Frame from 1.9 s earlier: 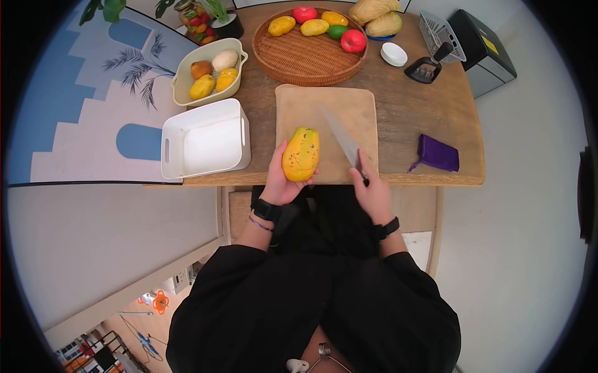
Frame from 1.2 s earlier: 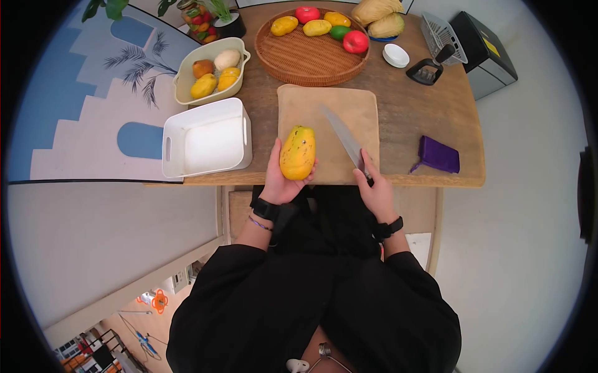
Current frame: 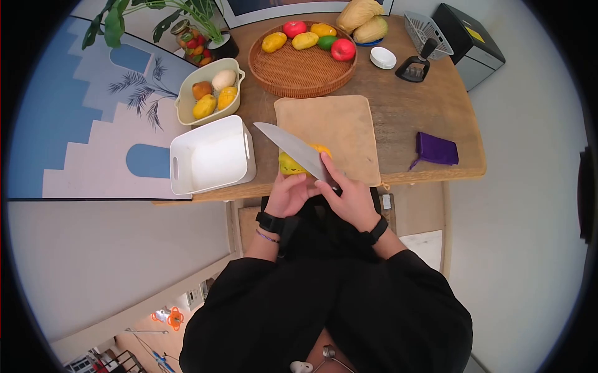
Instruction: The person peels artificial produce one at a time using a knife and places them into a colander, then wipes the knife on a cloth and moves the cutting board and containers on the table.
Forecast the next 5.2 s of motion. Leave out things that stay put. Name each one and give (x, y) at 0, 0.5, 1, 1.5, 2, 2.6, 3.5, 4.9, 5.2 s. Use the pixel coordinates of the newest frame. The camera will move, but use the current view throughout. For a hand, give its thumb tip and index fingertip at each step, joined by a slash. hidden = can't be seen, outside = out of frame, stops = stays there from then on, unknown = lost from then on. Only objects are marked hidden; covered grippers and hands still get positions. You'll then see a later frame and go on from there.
yellow speckled papaya: (303, 160) (296, 171) (305, 175) (311, 178) (316, 172) (310, 164) (309, 157) (318, 159) (320, 154)
black-handled kitchen knife: (302, 155) (288, 168) (300, 165) (310, 168) (328, 155) (332, 152) (325, 143) (333, 144) (334, 156)
left hand: (299, 172)/(305, 152) (271, 165)/(301, 161) (291, 177)/(308, 169) (308, 174)/(314, 168) (325, 187)/(319, 166) (318, 180)/(317, 166) (320, 175)/(311, 157) (325, 174)/(305, 147) (329, 167)/(310, 146)
right hand: (319, 185)/(325, 153) (311, 194)/(310, 161) (323, 190)/(322, 160) (333, 191)/(329, 161) (341, 181)/(346, 154) (343, 178)/(348, 151) (339, 179)/(337, 152) (342, 174)/(347, 150) (345, 184)/(349, 161)

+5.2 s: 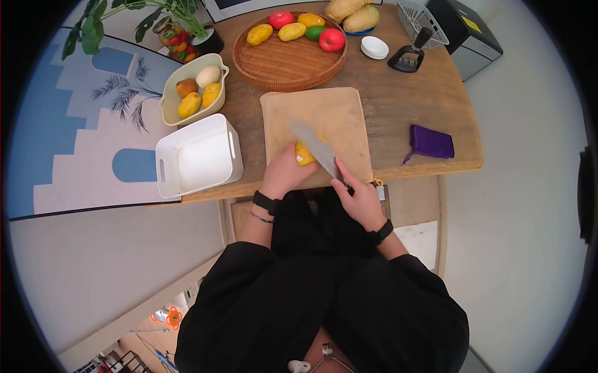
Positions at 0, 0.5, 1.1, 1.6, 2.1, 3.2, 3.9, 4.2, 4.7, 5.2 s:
yellow speckled papaya: (308, 151) (303, 152) (296, 154) (299, 159) (300, 157) (300, 157) (296, 159) (289, 159) stops
black-handled kitchen knife: (322, 154) (331, 147) (334, 136) (321, 149) (303, 161) (334, 135) (338, 143) (332, 167) (331, 159) (338, 155)
left hand: (317, 164)/(297, 143) (313, 166)/(290, 138) (309, 167)/(282, 140) (313, 171)/(287, 142) (306, 170)/(284, 145) (312, 173)/(288, 142) (303, 169)/(280, 141) (301, 175)/(279, 142) (301, 183)/(286, 145) (281, 171)/(285, 147)
right hand: (334, 183)/(339, 159) (340, 172)/(342, 146) (343, 172)/(347, 144) (336, 184)/(336, 155) (331, 187)/(330, 157) (344, 168)/(348, 141) (356, 170)/(357, 145) (360, 195)/(353, 168) (357, 182)/(353, 154) (358, 182)/(356, 157)

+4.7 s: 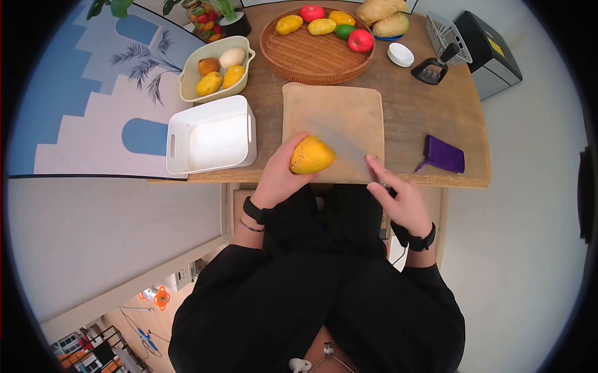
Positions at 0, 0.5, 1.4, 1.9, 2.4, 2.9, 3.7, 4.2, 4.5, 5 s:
yellow speckled papaya: (311, 155) (310, 151) (300, 147) (305, 152) (279, 126) (211, 95) (190, 79) stops
black-handled kitchen knife: (351, 155) (357, 152) (361, 150) (357, 143) (351, 143) (323, 173) (341, 152) (352, 142) stops
left hand: (318, 175)/(307, 135) (299, 161)/(308, 136) (301, 160)/(287, 134) (295, 174)/(322, 155) (285, 143)/(285, 128) (219, 103)/(195, 102) (274, 123)/(272, 107) (305, 160)/(303, 150) stops
right hand: (374, 181)/(374, 153) (374, 181)/(375, 157) (376, 182)/(381, 155) (367, 177)/(371, 150) (365, 171)/(369, 145) (348, 200)/(347, 172) (366, 176)/(361, 147) (379, 153)/(377, 126) (505, 240)/(517, 198) unknown

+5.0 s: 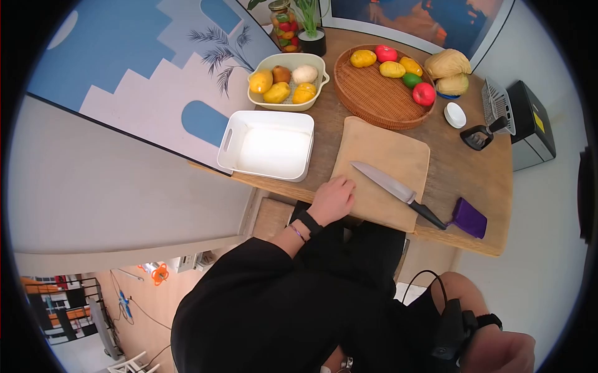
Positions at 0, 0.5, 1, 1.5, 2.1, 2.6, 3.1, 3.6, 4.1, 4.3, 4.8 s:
black-handled kitchen knife: (398, 190) (398, 190) (398, 190) (398, 190) (398, 190) (398, 190) (398, 190) (399, 190) (463, 194) (462, 196) (415, 201)
red apple: (423, 94) (423, 94) (423, 94) (422, 91) (417, 97) (387, 170) (370, 198) (366, 191) (370, 192) (376, 189) (381, 182)
left hand: (351, 195)/(352, 188) (353, 194)/(354, 188) (355, 192)/(355, 187) (353, 192)/(353, 186) (319, 341)/(378, 342) (392, 296)/(411, 271) (375, 220)/(372, 180) (371, 209)/(366, 174) (373, 210)/(372, 179) (378, 207)/(379, 180) (383, 195)/(381, 166)

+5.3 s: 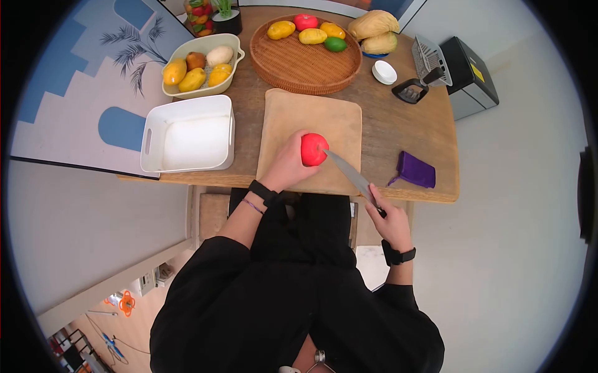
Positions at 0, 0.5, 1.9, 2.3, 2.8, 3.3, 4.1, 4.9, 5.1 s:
black-handled kitchen knife: (356, 178) (349, 179) (341, 178) (340, 178) (340, 177) (339, 176) (337, 174) (342, 172) (342, 172)
red apple: (313, 149) (297, 147) (291, 150) (289, 150) (290, 153) (291, 152) (288, 153) (314, 213) (321, 208)
left hand: (318, 167)/(308, 132) (304, 157)/(296, 127) (279, 138)/(300, 143) (274, 135)/(296, 143) (275, 133)/(297, 140) (279, 141)/(296, 143) (271, 134)/(297, 143) (286, 175)/(287, 175) (314, 214)/(305, 194)
right hand: (368, 206)/(374, 184) (361, 206)/(366, 183) (354, 205)/(357, 182) (353, 205)/(356, 182) unknown

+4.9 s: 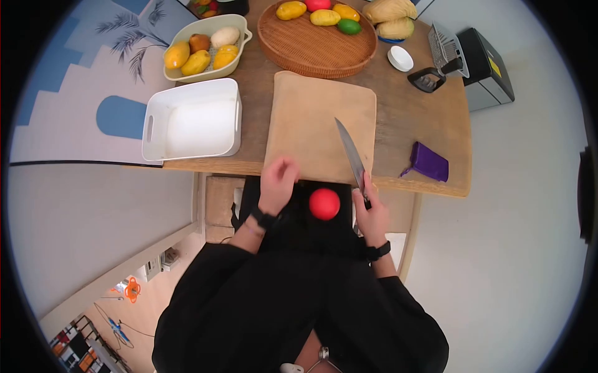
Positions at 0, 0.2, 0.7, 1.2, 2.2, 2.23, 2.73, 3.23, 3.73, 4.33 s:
black-handled kitchen knife: (355, 162) (355, 162) (359, 174) (391, 149) (365, 138) (365, 138) (365, 138) (365, 138) (360, 135) (401, 144)
red apple: (324, 203) (332, 198) (335, 205) (325, 143) (326, 152) (325, 151) (326, 152) (327, 152) (326, 149) (315, 142)
left hand: (296, 164)/(297, 164) (324, 205)/(315, 184) (340, 215)/(331, 188) (331, 149)/(320, 130) (332, 161)/(319, 136) (332, 161)/(319, 135) (332, 163)/(320, 136) (333, 162)/(317, 134) (332, 159)/(314, 134) (319, 136)/(313, 124)
right hand: (355, 191)/(365, 171) (354, 192)/(367, 173) (358, 201)/(370, 183) (398, 179)/(406, 158) outside outside unknown

